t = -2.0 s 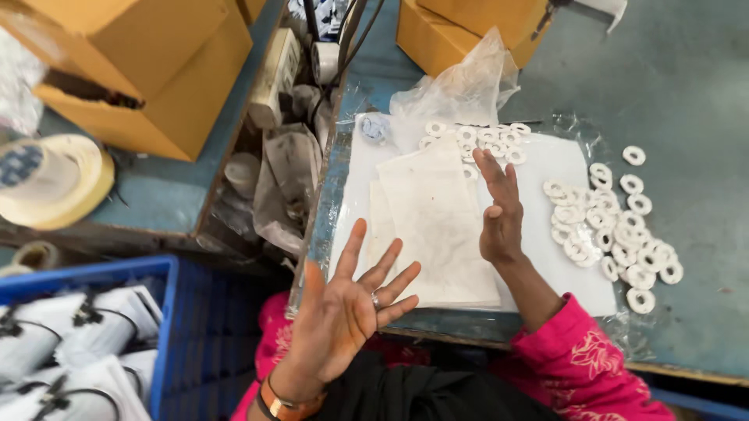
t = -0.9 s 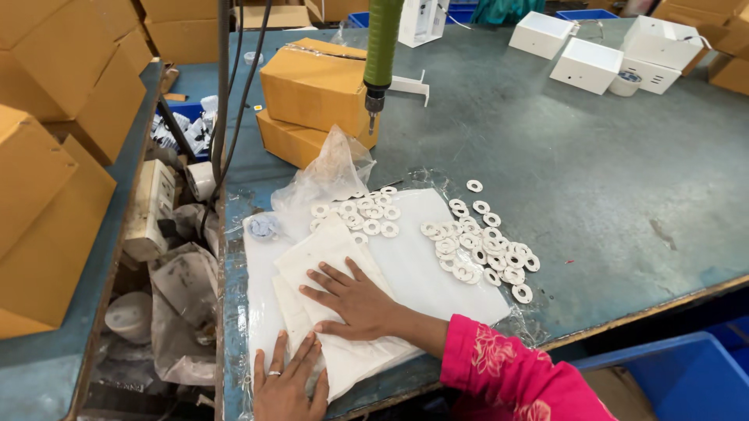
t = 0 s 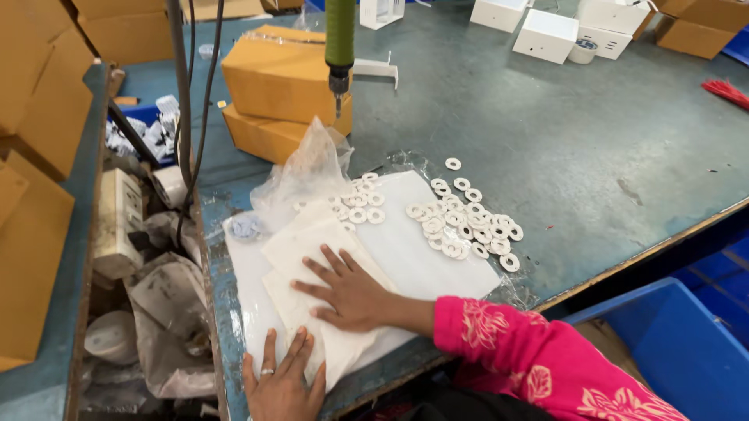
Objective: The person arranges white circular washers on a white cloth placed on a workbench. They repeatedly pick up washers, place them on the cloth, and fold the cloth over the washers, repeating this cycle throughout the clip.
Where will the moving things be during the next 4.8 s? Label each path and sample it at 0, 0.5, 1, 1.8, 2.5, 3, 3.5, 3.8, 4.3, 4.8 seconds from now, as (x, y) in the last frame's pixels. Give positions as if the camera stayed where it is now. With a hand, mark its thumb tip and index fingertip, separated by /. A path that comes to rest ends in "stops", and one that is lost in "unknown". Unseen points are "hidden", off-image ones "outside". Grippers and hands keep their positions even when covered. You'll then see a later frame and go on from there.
white cloth: (324, 292) (330, 302) (314, 313) (343, 306) (340, 295) (353, 292) (355, 290) (361, 294) (362, 294) (357, 291)
left hand: (324, 365)/(310, 332) (330, 355)/(310, 328) (333, 355)/(317, 336) (292, 295)/(284, 273) (296, 301)/(290, 275) (299, 295)/(290, 266) (292, 290)/(284, 261) (294, 286)/(288, 258) (302, 272)/(303, 257) (303, 277)/(307, 265)
right hand: (320, 318)/(300, 286) (323, 321)/(301, 294) (338, 319)/(319, 291) (324, 321)/(304, 289) (322, 319)/(303, 286) (321, 312)/(305, 279) (320, 331)/(301, 284) (325, 328)/(306, 281) (324, 332)/(306, 288) (323, 334)/(306, 288)

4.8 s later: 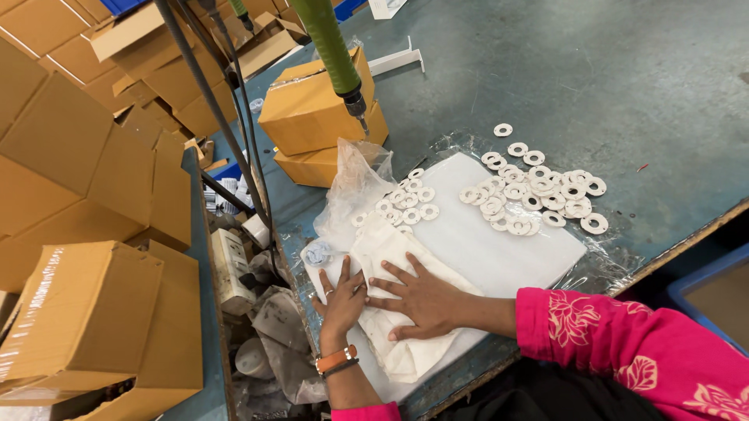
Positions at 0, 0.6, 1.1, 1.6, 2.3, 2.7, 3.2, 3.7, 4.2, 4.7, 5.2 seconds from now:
white cloth: (407, 298) (406, 294) (409, 307) (394, 285) (406, 313) (408, 300) (399, 295) (401, 297) (398, 295) (399, 290) (398, 288)
left hand: (366, 288)/(369, 275) (365, 285)/(364, 272) (359, 286)/(357, 277) (355, 282)/(355, 270) (352, 292)/(355, 280) (356, 294)/(354, 281) (354, 297)/(356, 273) (354, 299)/(352, 288) (352, 296)/(351, 293) (352, 297)/(350, 285) (351, 298)/(350, 283)
right hand: (388, 340)/(367, 300) (390, 325)/(368, 300) (388, 319)/(366, 297) (386, 315)/(364, 290) (390, 326)/(366, 305) (392, 323)/(369, 299) (388, 314)/(364, 292) (382, 308)/(362, 288) (379, 309)/(358, 285) stops

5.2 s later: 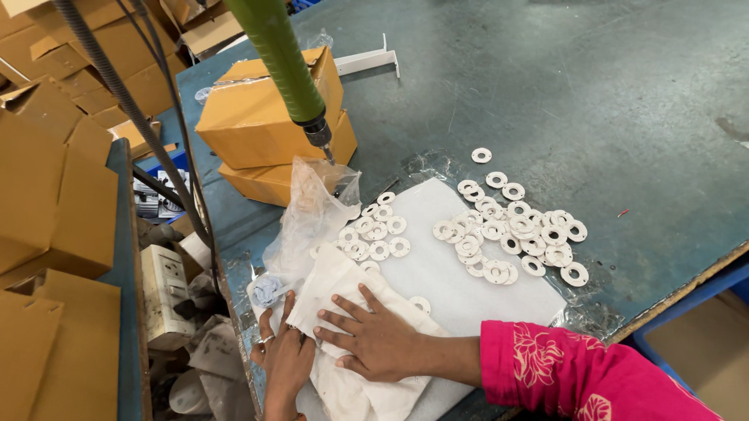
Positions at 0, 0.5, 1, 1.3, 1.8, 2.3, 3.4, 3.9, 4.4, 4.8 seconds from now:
white cloth: (363, 341) (364, 336) (358, 327) (357, 321) (358, 324) (335, 314) (341, 324) (338, 322) (342, 299) (342, 297)
left hand: (309, 342)/(309, 322) (304, 343)/(303, 321) (297, 344)/(299, 306) (295, 348)/(298, 312) (286, 319)/(276, 297) (574, 298)/(605, 279) (505, 331)/(501, 323) (520, 327)/(513, 301) (509, 284)/(496, 270) (521, 283)/(503, 264)
right hand: (339, 365)/(317, 332) (341, 365)/(320, 328) (338, 370)/(318, 335) (338, 367)/(319, 328) (337, 361)/(319, 321) (341, 377)/(316, 336) (341, 364)/(322, 330) (342, 357)/(326, 326) (501, 270)/(481, 272) (512, 259)/(498, 247)

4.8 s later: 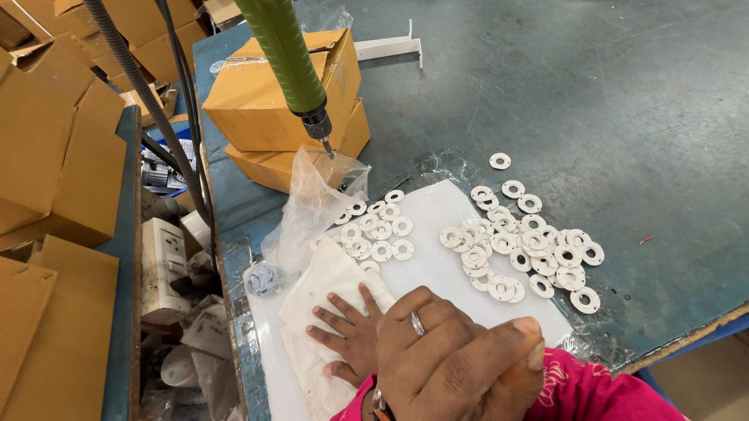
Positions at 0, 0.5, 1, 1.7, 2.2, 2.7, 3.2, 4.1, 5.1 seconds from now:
white cloth: (335, 325) (333, 328) (332, 332) (333, 327) (337, 334) (354, 333) (372, 350) (377, 358) (382, 371)
left hand: (541, 340)/(522, 320) (541, 340)/(520, 316) (532, 340)/(511, 317) (538, 357)/(509, 349) outside/(488, 420) (336, 408)/(333, 392) outside/(324, 388) (354, 420)/(343, 411) (350, 419)/(340, 401)
right hand: (530, 299)/(515, 286) (531, 298)/(509, 274) (334, 351)/(318, 314) (327, 373)/(312, 329) (328, 375)/(312, 335) (343, 347)/(320, 320) (358, 374)/(328, 349) (361, 375)/(333, 358) (353, 368)/(334, 332)

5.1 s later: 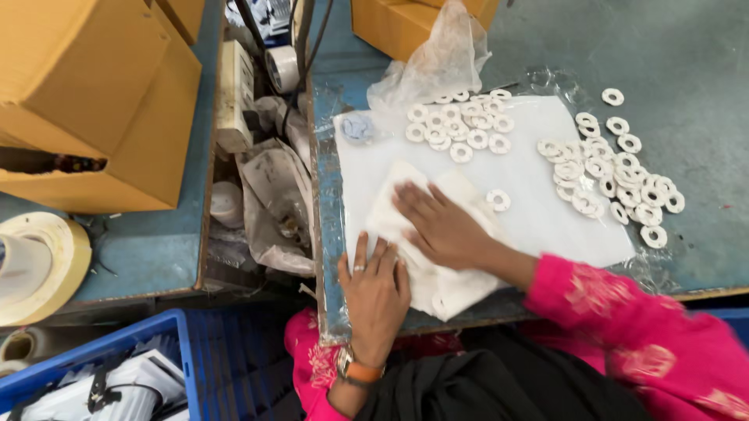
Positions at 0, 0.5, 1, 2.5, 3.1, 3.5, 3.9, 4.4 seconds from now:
white cloth: (433, 240) (438, 235) (452, 210) (430, 203) (480, 264) (463, 284) (469, 284) (471, 272)
left hand: (400, 263)/(392, 248) (399, 265)/(392, 252) (403, 267)/(393, 253) (432, 285)/(407, 245) (492, 310)/(517, 286) (478, 351)/(493, 328) (471, 339)/(484, 337) (470, 331)/(481, 320)
right hand: (407, 229)/(396, 193) (414, 218)/(399, 188) (488, 149)/(480, 159) (432, 149)/(422, 125) (591, 233)/(553, 214) (419, 184)/(403, 163) (391, 215)/(373, 185) (554, 123)/(542, 105)

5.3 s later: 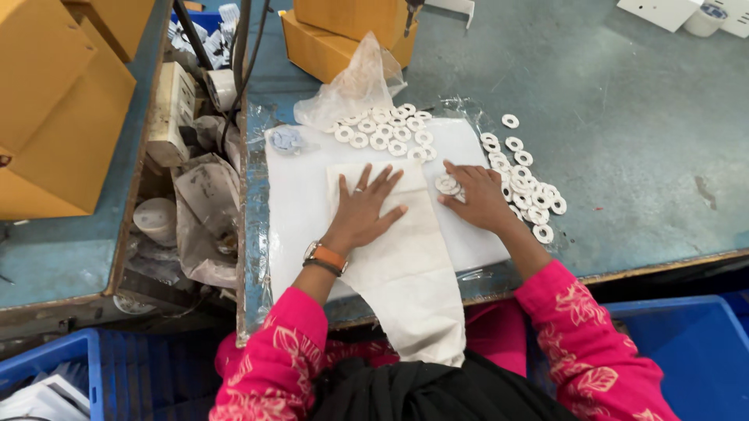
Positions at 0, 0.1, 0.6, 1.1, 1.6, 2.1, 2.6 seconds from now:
white cloth: (400, 257) (404, 257) (400, 242) (391, 248) stops
white ring washer: (447, 184) (446, 185) (399, 202) (394, 192) (394, 192) (410, 195) (405, 210)
white ring washer: hidden hidden (404, 205) (396, 237) (384, 225) stops
white ring washer: hidden hidden (409, 206) (404, 242) (410, 243) stops
left hand: (405, 209)/(401, 173) (400, 194)/(397, 164) (390, 219)/(405, 200) (393, 233)/(396, 218) (384, 228)/(389, 215) (387, 199)/(394, 177) (384, 198)/(388, 176)
right hand: (442, 198)/(447, 163) (449, 197)/(448, 168) (406, 223)/(399, 178) (403, 257)/(404, 204) (410, 237)/(408, 207) (419, 194)/(414, 186) (503, 178)/(506, 169)

